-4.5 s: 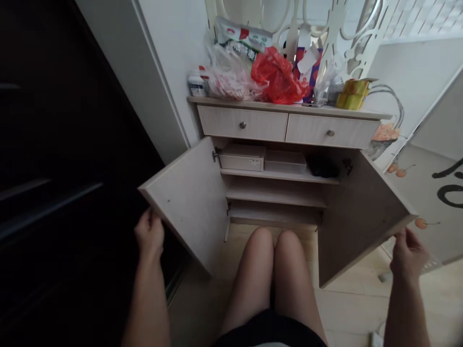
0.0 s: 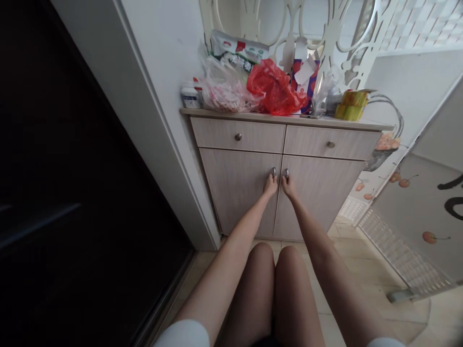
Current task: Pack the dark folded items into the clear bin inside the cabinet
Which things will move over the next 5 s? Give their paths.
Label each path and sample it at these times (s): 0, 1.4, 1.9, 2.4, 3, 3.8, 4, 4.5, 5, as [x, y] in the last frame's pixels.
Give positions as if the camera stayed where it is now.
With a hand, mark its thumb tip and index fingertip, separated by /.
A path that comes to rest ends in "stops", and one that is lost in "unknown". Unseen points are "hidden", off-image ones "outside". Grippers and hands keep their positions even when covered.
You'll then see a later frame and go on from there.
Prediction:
left cabinet door: [242, 193] [184, 225] [175, 221] [165, 216] stops
right cabinet door: [317, 199] hidden hidden [385, 231] stops
clear plastic bin: hidden [284, 173] [284, 173] [285, 173] [285, 172] [280, 236] stops
left hand: [277, 175]/[276, 177] [136, 227]/[147, 237] unknown

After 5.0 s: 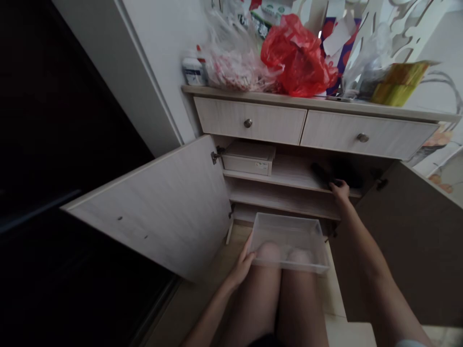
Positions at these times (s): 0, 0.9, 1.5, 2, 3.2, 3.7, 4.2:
dark folded umbrella: [324, 177] [285, 230] stops
navy folded umbrella: [341, 171] [341, 171] [342, 171] hidden [288, 241] [287, 236] [288, 239]
dark patterned folded umbrella: [353, 175] [353, 175] [353, 175] [353, 175] [350, 173] [345, 178] [321, 206]
right hand: [329, 183]/[330, 181] [309, 236]/[304, 232] [339, 182]/[341, 180] unknown

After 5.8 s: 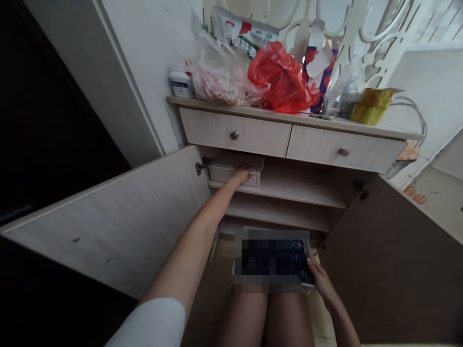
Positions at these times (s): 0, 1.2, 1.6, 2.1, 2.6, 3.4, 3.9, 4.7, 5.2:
clear plastic bin: hidden [313, 254] [314, 227] [302, 234] hidden hidden hidden hidden hidden
white storage box: [235, 170] [239, 191] [234, 208] [244, 224] [269, 227] [280, 182] [281, 174] stops
dark folded umbrella: hidden [315, 240] [318, 213] [305, 220] hidden hidden hidden hidden hidden
navy folded umbrella: hidden [312, 253] [314, 224] [304, 230] hidden hidden hidden hidden hidden
dark patterned folded umbrella: hidden [311, 269] [312, 238] [304, 245] hidden hidden hidden hidden hidden
left hand: [253, 176]/[253, 168] [212, 192]/[212, 193] [197, 214]/[200, 210] [204, 227]/[207, 224] [232, 230]/[234, 228] [256, 186]/[252, 187] unknown

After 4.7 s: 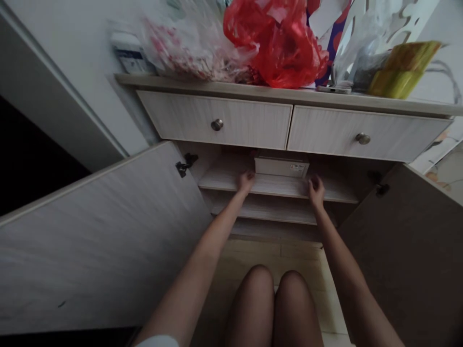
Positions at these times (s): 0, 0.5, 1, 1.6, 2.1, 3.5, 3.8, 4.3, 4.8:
left cabinet door: [101, 246] [101, 246] [137, 260] [227, 216] [233, 206] [231, 204] [227, 212] stops
right cabinet door: [412, 260] [412, 260] [394, 256] [339, 223] [333, 213] [338, 213] [339, 222] stops

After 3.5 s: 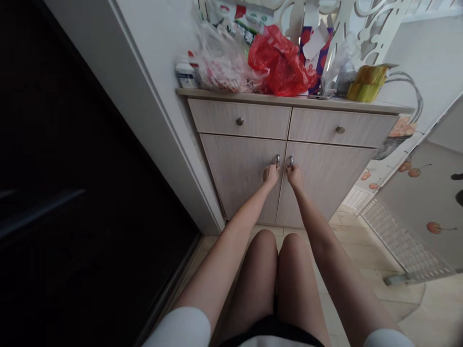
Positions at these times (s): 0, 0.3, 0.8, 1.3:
left hand: [281, 167]/[281, 169] [268, 185]/[270, 182] [270, 186]/[269, 174] [277, 174]/[273, 165]
right hand: [284, 164]/[287, 167] [301, 190]/[303, 184] [295, 190]/[297, 173] [293, 175]/[297, 168]

